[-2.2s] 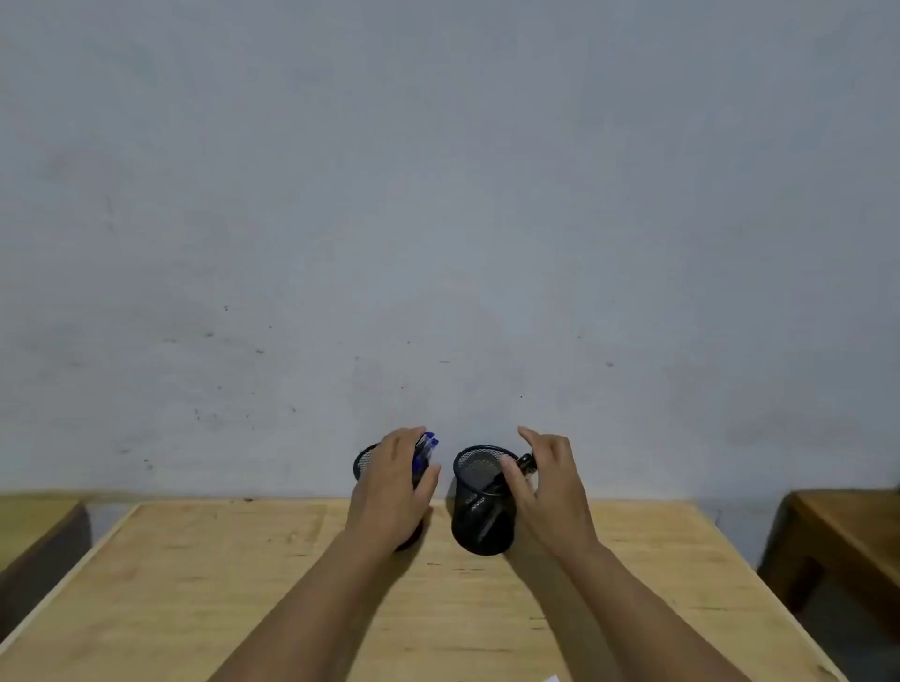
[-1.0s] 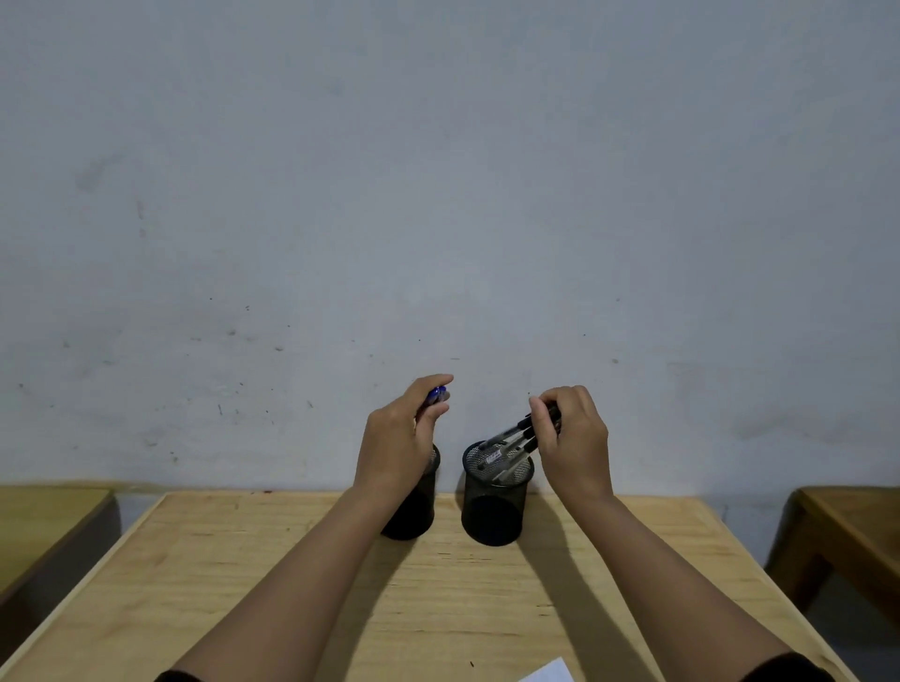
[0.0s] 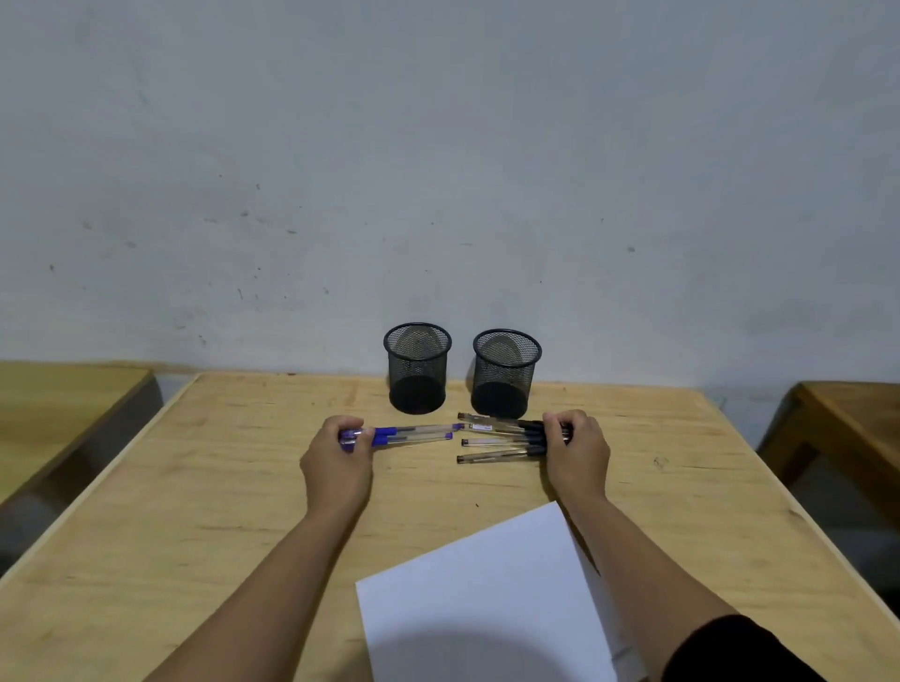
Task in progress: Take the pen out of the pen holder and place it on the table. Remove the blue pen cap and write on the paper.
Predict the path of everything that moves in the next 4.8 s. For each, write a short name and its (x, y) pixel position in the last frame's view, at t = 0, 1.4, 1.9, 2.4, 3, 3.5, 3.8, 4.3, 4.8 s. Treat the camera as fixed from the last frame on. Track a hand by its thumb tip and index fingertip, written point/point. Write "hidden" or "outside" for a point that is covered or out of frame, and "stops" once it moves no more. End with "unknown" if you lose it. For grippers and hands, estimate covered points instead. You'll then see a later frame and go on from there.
blue pen: (394, 440) (426, 419) (472, 457) (587, 455) (505, 553) (543, 577) (509, 626) (486, 644) (479, 655)
blue pen: (402, 430) hidden (380, 466) stops
blue pen cap: hidden (364, 440) (396, 464) (349, 488) (381, 523) stops
bunch of black pens: (509, 439) (502, 456) stops
black pen: (506, 457) (506, 514) stops
white paper: (485, 605) (485, 605) (485, 605) (485, 605) (485, 605) (550, 666) outside stops
left hand: (367, 425)/(363, 421) (365, 431)/(380, 431) (404, 462)/(412, 460) (337, 494)/(344, 487) (371, 581)/(387, 570) outside/(424, 670) outside/(416, 671) outside/(409, 681) outside/(411, 681)
right hand: (553, 414)/(550, 425) (423, 411)/(421, 420) (435, 448)/(425, 454) (548, 438)/(538, 445) (462, 546)/(447, 556) (486, 579)/(471, 579) (453, 648)/(453, 674) outside outside

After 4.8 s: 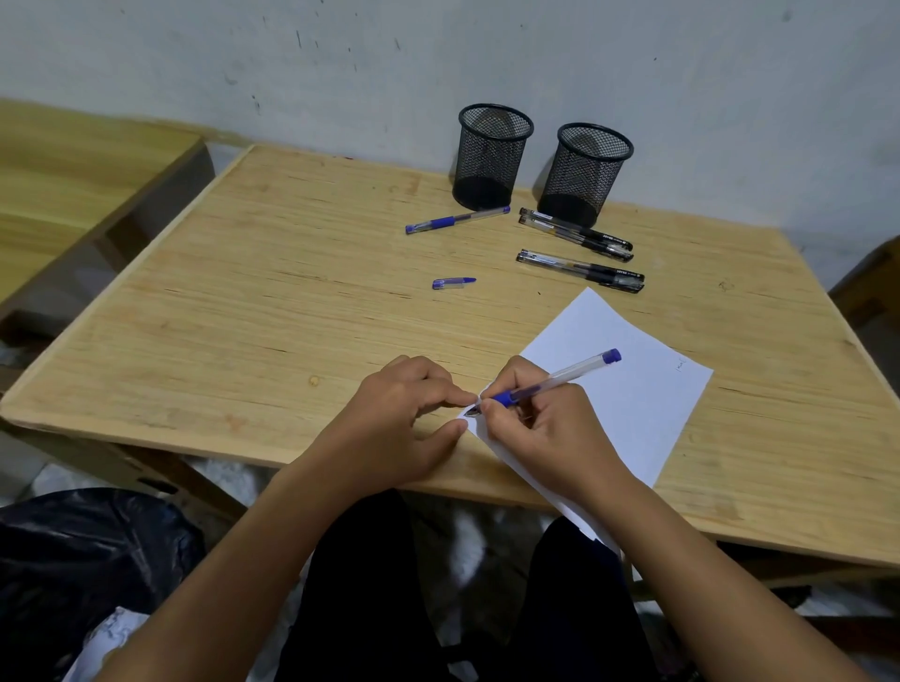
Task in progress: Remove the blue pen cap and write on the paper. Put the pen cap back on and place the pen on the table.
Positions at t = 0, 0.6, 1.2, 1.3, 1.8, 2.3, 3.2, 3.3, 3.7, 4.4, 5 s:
blue pen: (543, 384) (549, 381) (578, 360) (595, 351) (636, 308) (634, 277) (538, 286) (512, 299) (461, 296) (415, 297) (415, 297)
blue pen cap: (454, 283) (454, 283) (454, 283) (454, 283) (453, 279) (506, 272) (471, 248) (461, 234) (451, 216) (419, 257) (416, 258)
left hand: (468, 423)/(476, 401) (468, 423)/(476, 401) (469, 402)/(479, 375) (463, 360)/(472, 333) (460, 276)/(454, 266) (501, 280)/(517, 267) (471, 248)/(492, 238) (465, 229)/(485, 211) (437, 206)/(446, 174) (375, 279)/(368, 260) (408, 211)/(401, 196)
right hand: (483, 406)/(482, 415) (488, 403)/(486, 411) (517, 368)/(513, 382) (530, 352)/(525, 360) (590, 291)/(582, 299) (584, 267)/(583, 274) (575, 307)/(563, 295) (541, 329)/(530, 317) (456, 290)/(465, 240) (423, 287)/(412, 288) (453, 225)/(450, 210)

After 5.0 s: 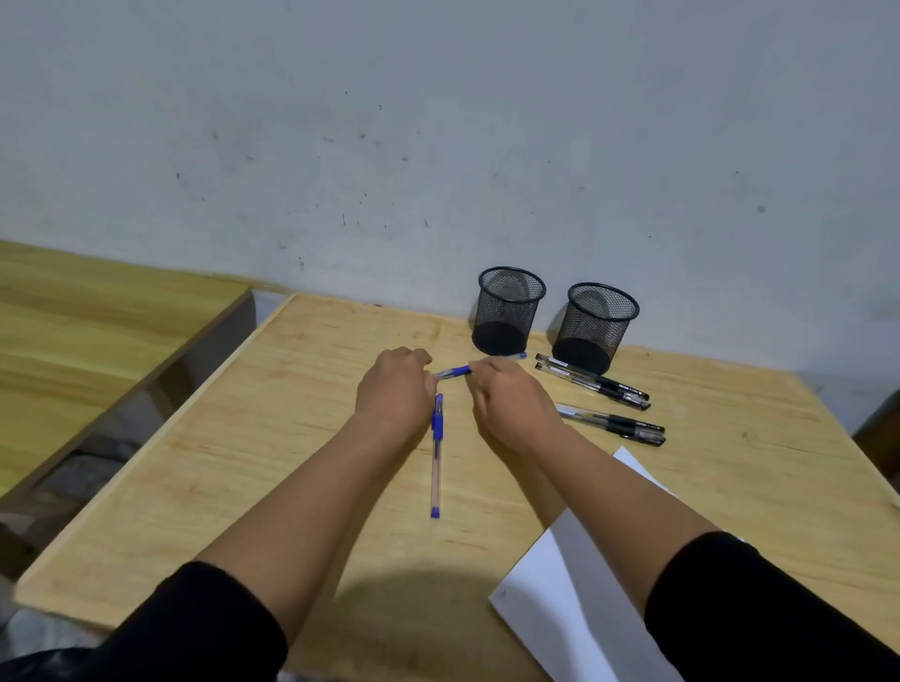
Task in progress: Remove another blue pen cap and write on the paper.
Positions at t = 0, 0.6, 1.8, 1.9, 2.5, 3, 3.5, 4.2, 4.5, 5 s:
blue pen: (471, 368) (463, 357) (802, 473) (819, 473) (692, 553) (603, 555) (590, 567) (591, 561) (606, 550) (679, 531)
blue pen cap: (442, 375) (438, 358) (473, 406) (462, 409) (521, 506) (510, 507) (510, 507) (510, 507) (510, 507) (511, 488)
left hand: (432, 365)/(425, 349) (434, 347)/(435, 349) (480, 397)/(496, 397) (460, 402)/(473, 400) (508, 518)/(516, 506) (496, 597)/(501, 585) (495, 595)/(497, 577) (496, 591)/(498, 577) (496, 590)/(500, 578) (509, 488)/(511, 479)
right hand: (474, 378)/(471, 362) (468, 358)/(459, 354) (717, 429)/(721, 442) (751, 431)/(750, 442) (603, 523)/(596, 519) (538, 562)/(536, 581) (524, 577)/(520, 588) (529, 572)/(526, 585) (540, 556)/(538, 576) (616, 507)/(599, 505)

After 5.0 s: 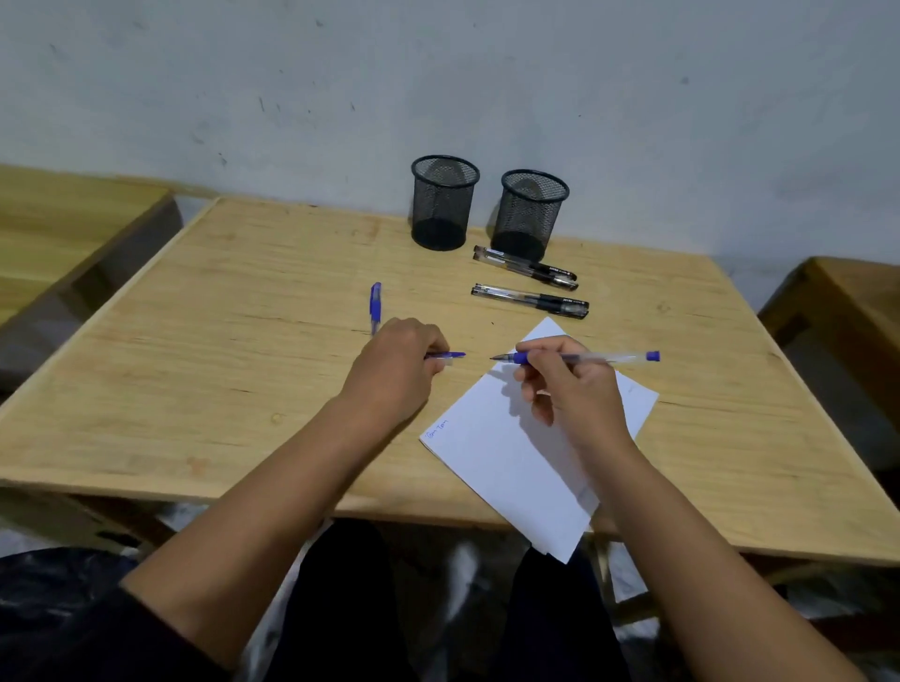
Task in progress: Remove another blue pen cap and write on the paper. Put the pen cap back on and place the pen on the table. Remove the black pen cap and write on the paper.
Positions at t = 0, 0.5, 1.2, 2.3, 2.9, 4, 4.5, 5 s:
blue pen: (577, 357) (579, 339) (526, 342) (413, 323) (391, 330) (396, 319) stops
blue pen cap: (444, 356) (473, 343) (447, 336) (414, 276) (394, 293) stops
black pen: (530, 302) (530, 302) (530, 302) (530, 302) (530, 302) (530, 302) (535, 292) (548, 277)
left hand: (442, 355)/(445, 349) (466, 345)/(480, 337) (437, 329)/(460, 329) (352, 307)/(334, 281) (350, 312)/(334, 288) (509, 299)/(516, 285) (500, 287)/(508, 282) (527, 230)/(526, 203)
right hand: (531, 353)/(516, 352) (525, 335)/(527, 342) (519, 326)/(514, 318) (415, 303)/(423, 277) (395, 304)/(399, 289) (568, 305)/(563, 297) (564, 295)/(558, 290) (552, 241)/(554, 245)

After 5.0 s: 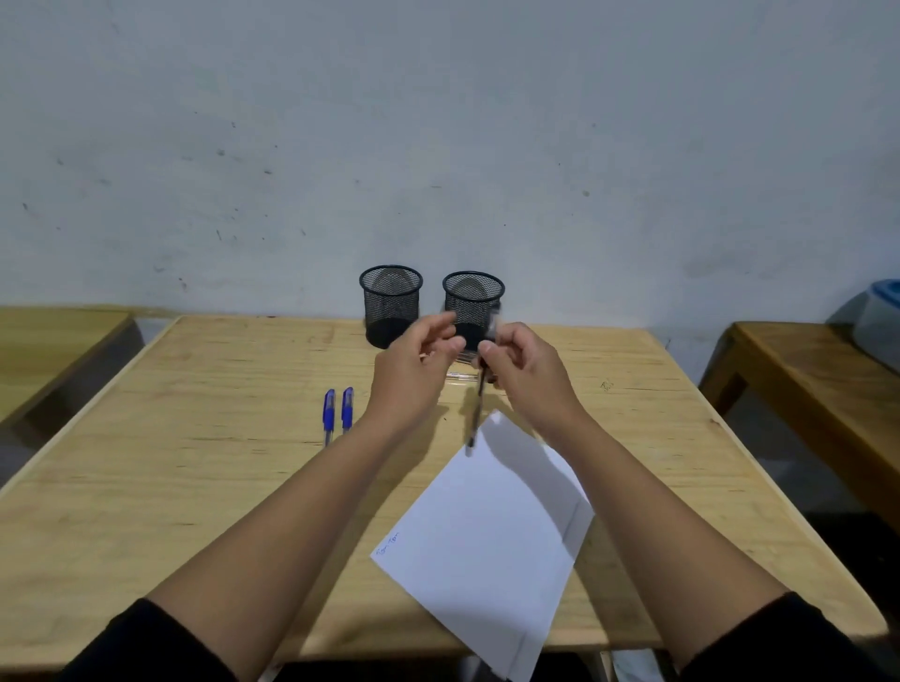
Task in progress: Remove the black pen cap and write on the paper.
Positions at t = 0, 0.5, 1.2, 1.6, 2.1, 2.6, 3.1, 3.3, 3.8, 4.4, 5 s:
black pen: (484, 377) (495, 366) (550, 402) (518, 451) (469, 486) (468, 494) (469, 494) (469, 493) (479, 477) (534, 446) (520, 421)
black pen cap: (494, 321) (430, 372) (421, 427) (421, 434) (421, 434) (421, 434) (421, 434) (421, 434) (421, 434) (423, 433) (441, 422)
left hand: (459, 337)/(456, 312) (427, 369)/(434, 366) (416, 419)/(418, 415) (407, 450)/(411, 441) (386, 543)/(392, 536) (385, 545)/(390, 541) (385, 544)/(391, 542) (384, 545)/(390, 542) (387, 538)/(392, 532) (417, 436)/(418, 424) (433, 420)/(445, 419)
right hand: (482, 345)/(483, 349) (483, 371)/(474, 359) (511, 389)/(497, 390) (464, 453)/(454, 455) (418, 513)/(411, 521) (414, 524)/(411, 532) (417, 525)/(416, 532) (417, 522)/(417, 532) (425, 503)/(424, 515) (494, 440)/(493, 447) (475, 423)/(479, 426)

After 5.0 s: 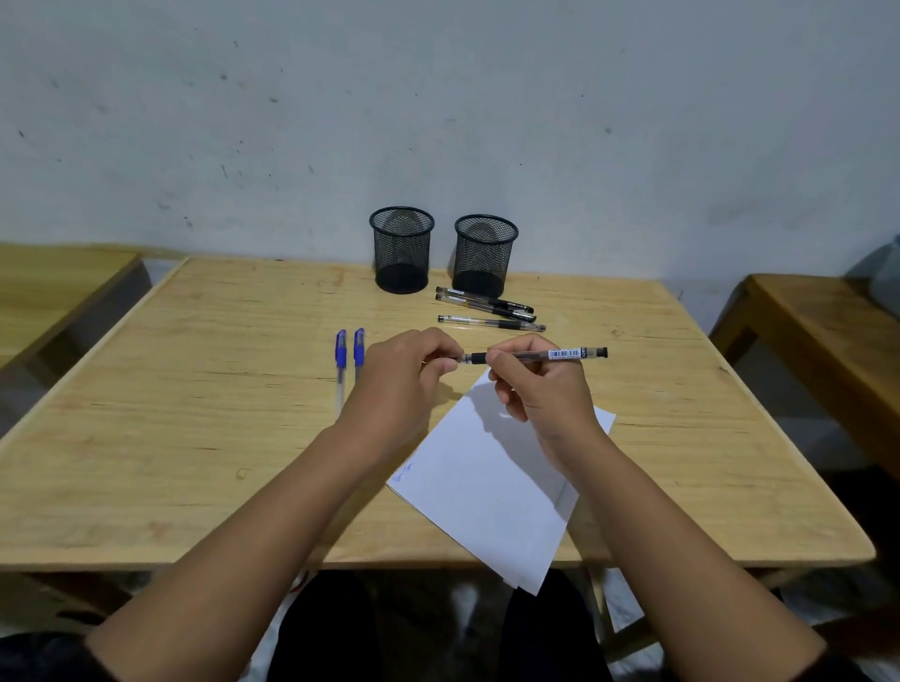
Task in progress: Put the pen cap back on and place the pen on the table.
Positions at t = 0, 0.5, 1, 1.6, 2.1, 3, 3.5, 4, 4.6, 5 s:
black pen: (534, 356) (526, 342) (435, 385) (509, 352) (615, 348) outside hidden hidden hidden hidden
black pen cap: (454, 359) (448, 354) (410, 329) (514, 293) (627, 292) outside hidden hidden hidden hidden
left hand: (447, 355)/(460, 354) (442, 349)/(458, 352) (414, 312)/(421, 294) (460, 326)/(447, 297) (561, 335)/(541, 305) (837, 564)/(797, 514) (843, 569)/(802, 520) (771, 405)/(728, 375) (479, 318)/(467, 301) (452, 311)/(456, 305)
right hand: (490, 357)/(494, 358) (489, 341)/(494, 342) (446, 410)/(443, 387) (503, 343)/(508, 333) (612, 335)/(616, 331) outside outside (858, 443)/(884, 401) (528, 329)/(527, 304) (492, 328)/(491, 328)

